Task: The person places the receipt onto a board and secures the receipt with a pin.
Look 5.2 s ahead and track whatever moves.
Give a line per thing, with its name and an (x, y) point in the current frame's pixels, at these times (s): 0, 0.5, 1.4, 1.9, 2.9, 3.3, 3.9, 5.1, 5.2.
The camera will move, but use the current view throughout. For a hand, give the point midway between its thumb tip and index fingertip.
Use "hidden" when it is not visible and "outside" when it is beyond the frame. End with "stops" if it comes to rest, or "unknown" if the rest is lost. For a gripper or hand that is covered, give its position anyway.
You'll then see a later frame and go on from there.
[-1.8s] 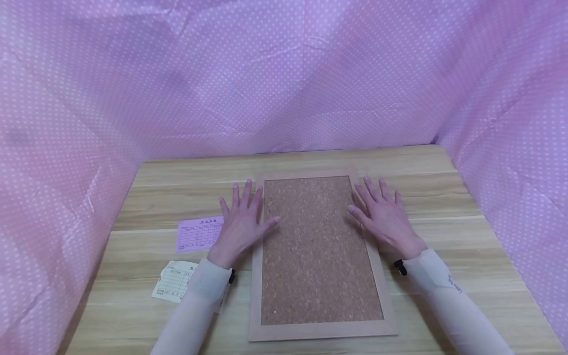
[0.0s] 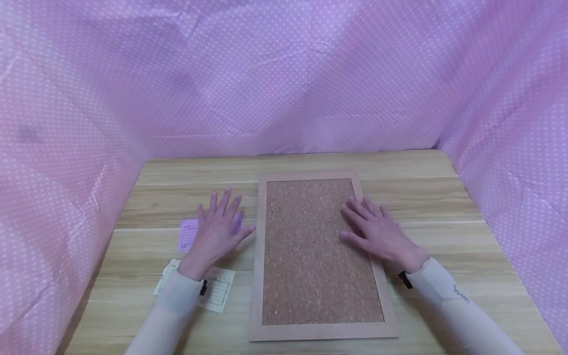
pink paper receipt: (190, 235) (190, 235) (190, 235) (190, 235) (206, 238) (206, 239) (207, 240) (211, 231) (215, 231)

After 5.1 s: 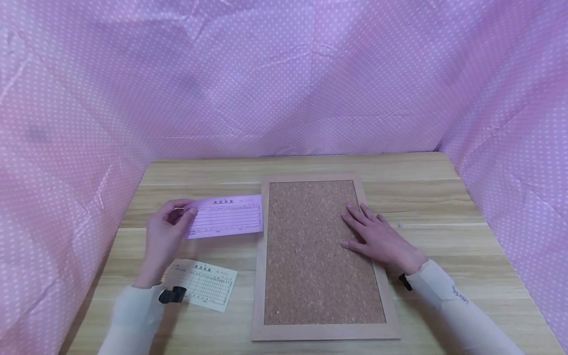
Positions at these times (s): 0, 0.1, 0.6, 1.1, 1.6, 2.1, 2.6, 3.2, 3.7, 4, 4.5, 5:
pink paper receipt: (224, 217) (228, 216) (249, 212) (270, 211) (288, 210) (295, 208) (302, 207) (304, 205) (306, 206) stops
left hand: (190, 208) (194, 207) (213, 202) (236, 201) (255, 200) (263, 198) (271, 196) (275, 193) (280, 199) (282, 197) (285, 200) (287, 202)

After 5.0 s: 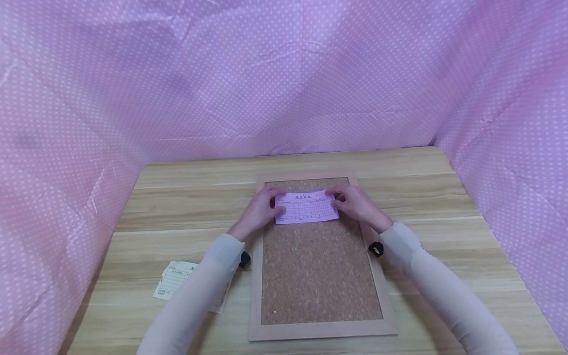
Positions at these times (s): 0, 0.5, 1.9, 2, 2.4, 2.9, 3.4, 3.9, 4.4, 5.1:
right hand: (329, 198) (328, 199) (332, 203) (335, 202) (349, 197) (370, 200) (376, 208) (375, 216) stops

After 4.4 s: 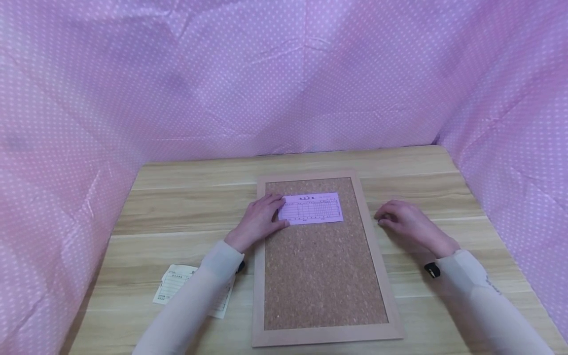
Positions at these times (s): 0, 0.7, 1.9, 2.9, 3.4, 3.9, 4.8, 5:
purple push pin: (378, 221) (377, 219) (364, 203) (336, 195) (326, 193) (320, 192) (310, 193) (309, 193)
right hand: (379, 223) (381, 221) (366, 204) (336, 196) (324, 193) (318, 193) (309, 193) (308, 193)

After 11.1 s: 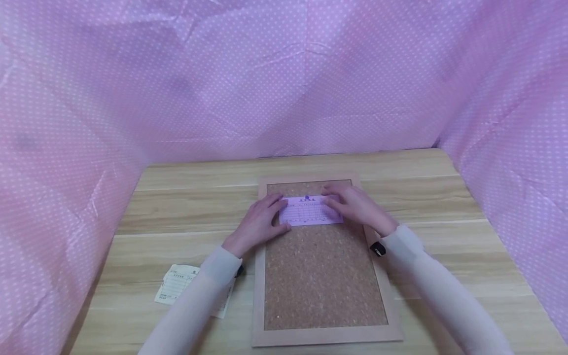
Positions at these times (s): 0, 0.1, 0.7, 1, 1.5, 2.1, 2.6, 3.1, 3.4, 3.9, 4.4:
pale yellow paper receipt: (178, 282) (178, 282) (178, 282) (178, 282) (178, 282) (178, 282) (178, 282) (178, 282) (178, 282) (194, 290) (196, 288)
left hand: (286, 215) (286, 216) (279, 217) (270, 220) (248, 226) (219, 236) (195, 244) (176, 255) (173, 260) (173, 269) (175, 270)
right hand: (322, 198) (324, 199) (334, 210) (343, 214) (351, 224) (352, 230) stops

